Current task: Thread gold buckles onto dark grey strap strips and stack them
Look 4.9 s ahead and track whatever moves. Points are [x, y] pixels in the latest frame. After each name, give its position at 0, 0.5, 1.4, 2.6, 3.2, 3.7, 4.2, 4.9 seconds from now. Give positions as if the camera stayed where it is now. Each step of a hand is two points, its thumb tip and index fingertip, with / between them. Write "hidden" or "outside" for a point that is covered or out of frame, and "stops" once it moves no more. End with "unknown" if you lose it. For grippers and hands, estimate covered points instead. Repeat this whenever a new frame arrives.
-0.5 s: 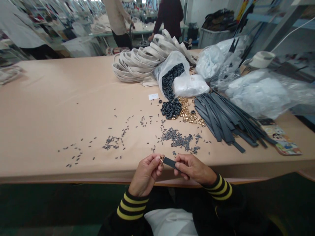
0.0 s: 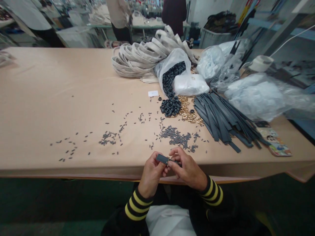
dark grey strap strip: [166, 161] [165, 164] [166, 165] [167, 166] [170, 172] [172, 172] [174, 170] [169, 167]
gold buckle: [168, 159] [166, 166] [169, 166] [166, 162] [166, 171] [167, 170] [168, 168] [165, 161]
left hand: [168, 158]/[164, 161] [165, 165]/[167, 169] [163, 161]/[164, 165] [162, 161]/[167, 167] [165, 167]/[164, 172] [169, 166]/[164, 169] [169, 165]/[165, 167] [166, 166]/[167, 170]
right hand: [169, 163]/[169, 158] [168, 167]/[168, 167] [171, 166]/[171, 167] [168, 166]/[170, 167] [171, 173]/[174, 172] [173, 177]/[175, 177] [171, 176]/[173, 176] [172, 169]/[174, 173]

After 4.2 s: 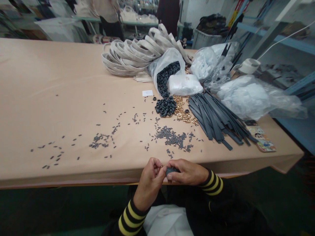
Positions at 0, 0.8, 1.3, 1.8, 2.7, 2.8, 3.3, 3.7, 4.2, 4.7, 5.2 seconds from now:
dark grey strap strip: [171, 171] [165, 168] [167, 161] [167, 149] [166, 132] [164, 132] [170, 137] [170, 137] [169, 144] [170, 141] [171, 147]
gold buckle: [164, 170] [161, 163] [159, 159] [158, 145] [151, 136] [151, 137] [155, 145] [159, 148] [159, 149] [159, 149] [156, 152]
dark grey keeper loop: hidden hidden hidden hidden [168, 113] [169, 125] [162, 144] [164, 146] [164, 148] [166, 150] [167, 151]
right hand: [167, 177]/[170, 178] [168, 171]/[171, 174] [167, 165]/[169, 167] [172, 152]/[172, 156] [169, 117]/[168, 116] [167, 124]/[168, 122] [162, 148]/[165, 145] [165, 148]/[165, 147] [165, 152]/[168, 155] [168, 152]/[168, 157] [169, 149]/[169, 153]

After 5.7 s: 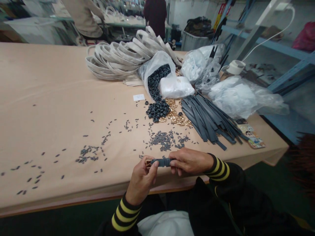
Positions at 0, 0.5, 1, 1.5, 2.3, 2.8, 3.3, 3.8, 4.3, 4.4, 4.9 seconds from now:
dark grey strap strip: [167, 163] [166, 162] [166, 161] [166, 166] [164, 164] [164, 171] [164, 174] [164, 176] [165, 179] [165, 179] [166, 185]
gold buckle: [148, 163] [149, 163] [151, 165] [151, 168] [152, 171] [153, 174] [154, 177] [152, 173] [152, 176] [152, 175] [153, 180]
dark grey keeper loop: [164, 163] [163, 162] [162, 162] [164, 166] [165, 164] [166, 171] [166, 173] [164, 176] [165, 179] [164, 179] hidden
left hand: [158, 162]/[156, 165] [160, 162]/[157, 166] [162, 162]/[160, 168] [162, 165]/[160, 171] [163, 165]/[162, 169] [165, 171]/[164, 177] [166, 174]/[163, 176] [162, 171]/[160, 173] [163, 175]/[161, 178] [163, 175]/[161, 177] [164, 177]/[164, 177]
right hand: [172, 165]/[175, 172] [170, 164]/[176, 169] [165, 165]/[166, 165] [171, 168]/[173, 174] [170, 166]/[177, 171] [169, 173]/[176, 175] [171, 175]/[175, 180] [168, 176]/[174, 178] [170, 177]/[178, 185] [169, 177]/[177, 186] [164, 181]/[174, 188]

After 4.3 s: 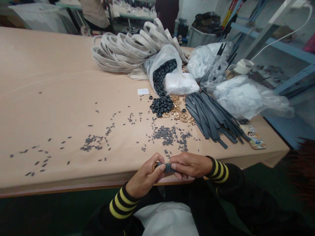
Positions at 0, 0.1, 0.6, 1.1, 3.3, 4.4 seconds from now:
dark grey strap strip: [169, 168] [168, 168] [170, 173] [162, 170] hidden [75, 133]
gold buckle: [157, 165] [157, 164] [159, 168] [155, 172] hidden [92, 114]
dark grey keeper loop: [168, 168] [167, 168] hidden hidden hidden [86, 119]
dark grey strap strip: hidden hidden hidden hidden [198, 118] [166, 170]
right hand: [172, 168]/[179, 177] [171, 169]/[178, 177] [167, 171]/[175, 179] [166, 168]/[174, 175] [200, 114]/[201, 117] [158, 159]/[157, 169]

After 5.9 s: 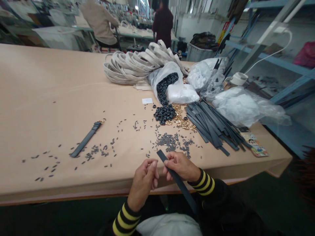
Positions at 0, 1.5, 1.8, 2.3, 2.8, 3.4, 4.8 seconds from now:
dark grey strap strip: [177, 178] [171, 162] [183, 150] [190, 146] [181, 143] [182, 155] [198, 145]
dark grey keeper loop: hidden hidden hidden [165, 120] [170, 136] [178, 152] hidden
left hand: [159, 164]/[160, 167] [166, 160]/[170, 162] [160, 136]/[166, 134] [165, 122]/[164, 122] [170, 138]/[167, 138] [177, 156]/[179, 154] [179, 128]/[178, 129]
right hand: [162, 161]/[166, 163] [168, 161]/[169, 161] [177, 145]/[177, 146] [182, 137]/[182, 142] [180, 143]/[182, 149] [182, 154]/[186, 161] [193, 140]/[193, 144]

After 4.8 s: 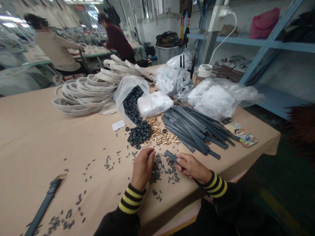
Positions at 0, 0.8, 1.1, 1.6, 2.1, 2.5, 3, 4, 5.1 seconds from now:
dark grey strap strip: [183, 166] [188, 168] [172, 173] [178, 199] [168, 191] [172, 206] [165, 211] [168, 222] [164, 224]
gold buckle: hidden [157, 146] [157, 180] [156, 195] [152, 195] [151, 198] [161, 209] [165, 223] [160, 224]
left hand: [155, 152]/[157, 152] [158, 145]/[160, 151] [160, 174]/[162, 178] [155, 201]/[157, 193] [151, 200]/[150, 192] [150, 199]/[151, 189] [160, 207]/[160, 199] [163, 214]/[165, 219] [158, 222]/[157, 218]
right hand: [175, 161]/[178, 166] [175, 160]/[174, 160] [160, 179]/[160, 176] [162, 196]/[165, 195] [158, 199]/[160, 196] [165, 203]/[162, 203] [164, 213]/[164, 208] [168, 224]/[164, 228] [161, 224]/[167, 217]

